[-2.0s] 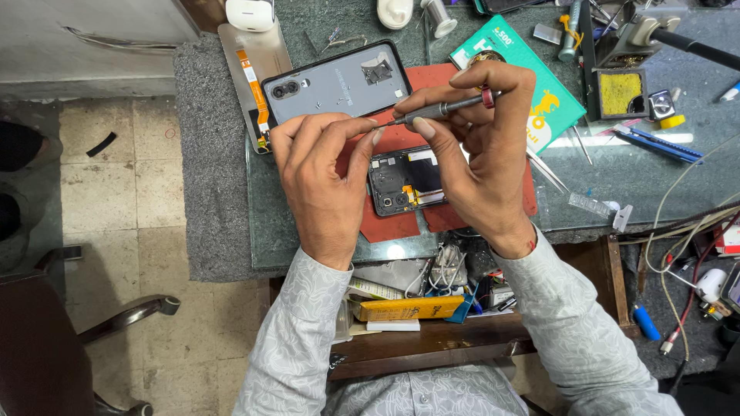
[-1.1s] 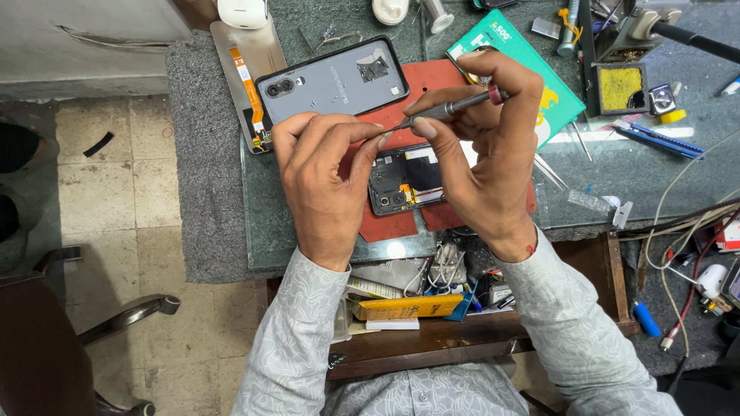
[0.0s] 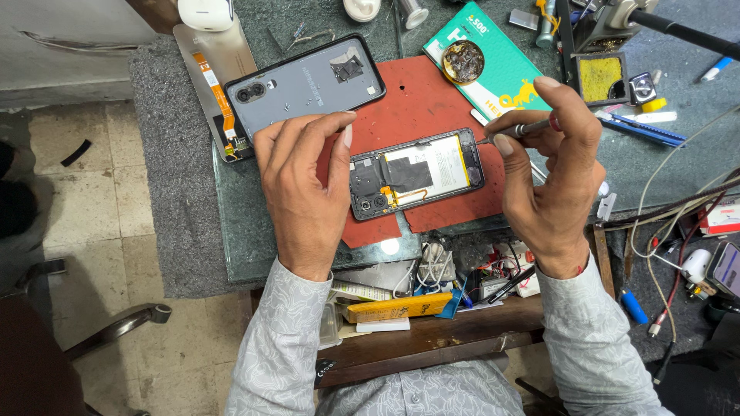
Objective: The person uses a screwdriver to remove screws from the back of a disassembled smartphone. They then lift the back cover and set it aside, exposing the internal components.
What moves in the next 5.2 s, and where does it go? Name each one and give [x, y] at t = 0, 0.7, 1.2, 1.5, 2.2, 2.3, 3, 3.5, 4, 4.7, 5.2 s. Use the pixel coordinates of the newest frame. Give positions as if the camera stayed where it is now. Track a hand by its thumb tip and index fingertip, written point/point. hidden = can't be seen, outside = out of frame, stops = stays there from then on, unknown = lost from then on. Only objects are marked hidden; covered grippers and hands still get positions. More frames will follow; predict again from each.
gray precision screwdriver with red cap: [523, 129] [514, 130] [496, 123] [492, 133] [526, 116] [532, 117] [517, 121] [442, 106] [423, 79] [422, 103] [423, 119]
left hand: [350, 136]/[349, 117] [350, 138]/[349, 120] [350, 137]/[349, 120] [350, 138]/[349, 120] [349, 139]/[349, 120] [349, 140]/[349, 120] [350, 139]/[350, 120] [375, 154]/[361, 128] [358, 143]/[350, 133] [359, 141]/[338, 123] [357, 143]/[348, 132]
right hand: [504, 130]/[551, 93] [494, 132]/[536, 93] [513, 123]/[513, 91] [504, 113]/[508, 89] [504, 120]/[556, 73] [508, 123]/[565, 77] [497, 123]/[544, 78] [425, 114]/[466, 73] [409, 87]/[442, 62] [416, 107]/[445, 75] [420, 124]/[448, 100]

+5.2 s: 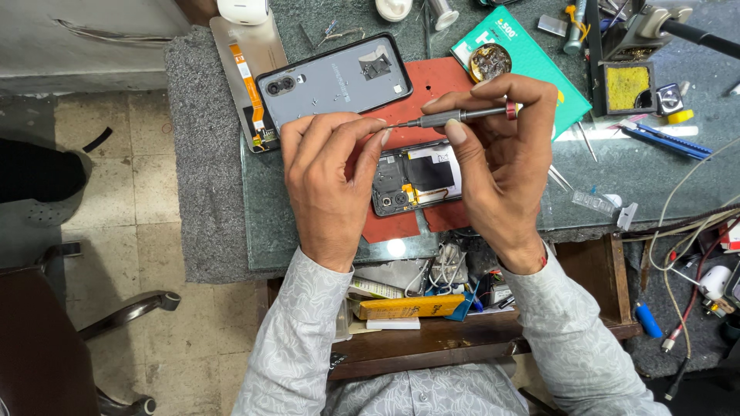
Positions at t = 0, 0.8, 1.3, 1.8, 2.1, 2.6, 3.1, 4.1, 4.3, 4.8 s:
gray precision screwdriver with red cap: [456, 117] [485, 117] [441, 166] [430, 168] [420, 178] [418, 178] [417, 175] [388, 73] [396, 73] [455, 101]
left hand: [385, 138]/[378, 127] [398, 150]/[392, 109] [377, 132]/[384, 115] [378, 134]/[383, 118] [374, 135]/[381, 118] [373, 134]/[381, 117] [373, 135]/[378, 117] [332, 125]/[308, 75] [340, 125]/[316, 80] [388, 135]/[383, 119]
right hand: [452, 121]/[483, 99] [474, 120]/[517, 82] [443, 169]/[457, 134] [428, 170]/[428, 130] [427, 169]/[433, 146] [423, 171]/[430, 140] [424, 168]/[419, 145] [388, 76]/[403, 52] [394, 74]/[412, 43] [449, 102]/[487, 55]

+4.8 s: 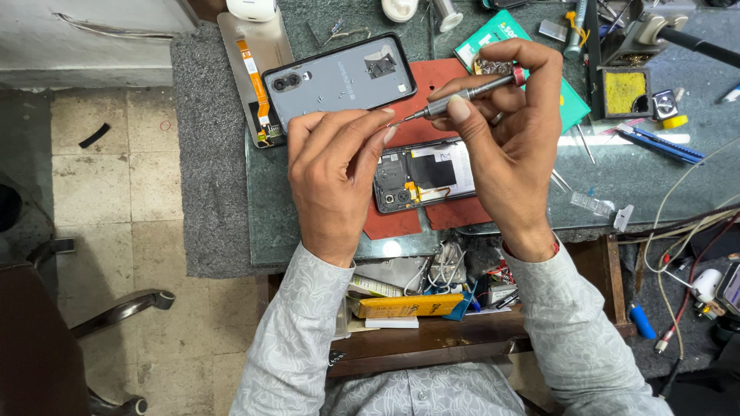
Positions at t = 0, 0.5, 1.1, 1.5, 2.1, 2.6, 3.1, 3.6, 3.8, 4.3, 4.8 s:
gray precision screwdriver with red cap: [460, 98] [473, 105] [475, 109] [480, 108] [457, 196] [450, 193] [434, 196] [435, 193] [436, 190] [432, 193] [465, 120]
left hand: [393, 132]/[388, 115] [399, 137]/[391, 123] [399, 138]/[392, 130] [404, 142]/[399, 135] [330, 131]/[368, 96] [334, 119]/[377, 108] [337, 120]/[375, 109] [341, 115]/[376, 110] [350, 114]/[375, 109] [356, 114]/[371, 110] [280, 112]/[260, 84]
right hand: [454, 99]/[494, 53] [459, 105]/[506, 64] [461, 108]/[509, 72] [467, 112]/[513, 61] [456, 196]/[478, 160] [448, 197]/[464, 163] [467, 200]/[438, 162] [461, 194]/[433, 163] [444, 196]/[436, 162] [437, 203]/[427, 166] [431, 134]/[460, 95]

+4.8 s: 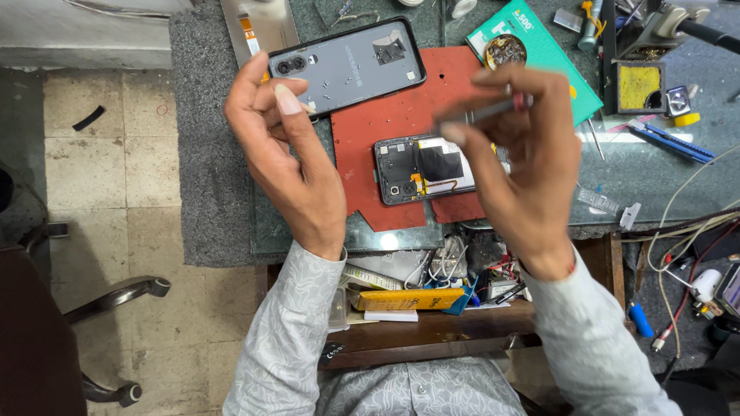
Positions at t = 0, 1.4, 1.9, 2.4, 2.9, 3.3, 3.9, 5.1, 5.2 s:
gray precision screwdriver with red cap: [479, 114] [489, 107] [498, 112] [498, 120] [452, 137] [431, 135] [423, 133] [411, 137] [410, 137]
left hand: [286, 102]/[265, 71] [410, 127]/[402, 116] [409, 129]/[401, 120] [413, 135]/[409, 121] [361, 99]/[365, 105] [337, 101]/[348, 129] [346, 100]/[344, 109] [360, 104]/[351, 108] [359, 102]/[353, 112]
right hand: [442, 129]/[475, 88] [479, 109]/[522, 90] [485, 113]/[532, 85] [480, 125]/[532, 91] [448, 143]/[476, 100] [433, 140]/[440, 98] [423, 140]/[422, 97] [430, 137]/[399, 89] [400, 138]/[395, 100]

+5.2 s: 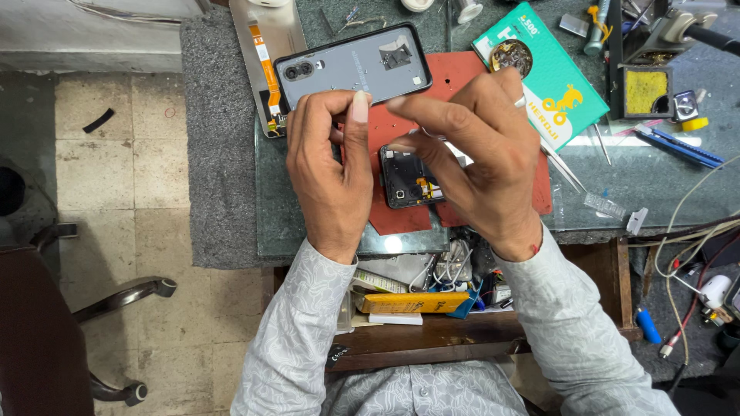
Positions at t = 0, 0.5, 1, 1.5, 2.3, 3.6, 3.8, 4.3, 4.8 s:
gray precision screwdriver with red cap: [416, 136] [468, 108] [508, 105] [515, 107] [425, 171] [411, 162] [409, 165] [392, 175] [394, 57]
left hand: [366, 102]/[360, 112] [411, 123]/[404, 118] [426, 138]/[420, 129] [435, 151]/[410, 98] [335, 93]/[369, 85] [311, 95]/[347, 82] [308, 94]/[344, 82] [293, 97]/[313, 73] [289, 96]/[290, 72]
right hand: [406, 137]/[402, 100] [443, 113]/[486, 61] [499, 104]/[550, 61] [500, 109]/[560, 62] [419, 175]/[437, 136] [425, 169]/[389, 133] [407, 178]/[393, 139] [404, 177]/[387, 156] [386, 61]/[410, 21]

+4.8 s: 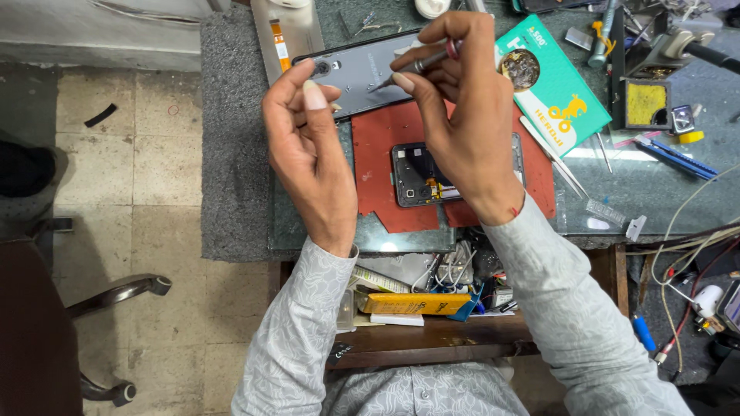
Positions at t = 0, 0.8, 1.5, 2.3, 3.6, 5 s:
gray precision screwdriver with red cap: [416, 67] [514, 117] [528, 126] [474, 171] [472, 174] [438, 151]
left hand: [311, 99]/[312, 76] [440, 141]/[424, 111] [435, 138]/[428, 133] [371, 103]/[376, 131] [378, 104]/[378, 128] [397, 115]/[395, 109]
right hand: [407, 70]/[435, 33] [502, 117]/[554, 92] [511, 127]/[563, 108] [463, 175]/[501, 152] [463, 179]/[499, 157] [433, 162]/[426, 132]

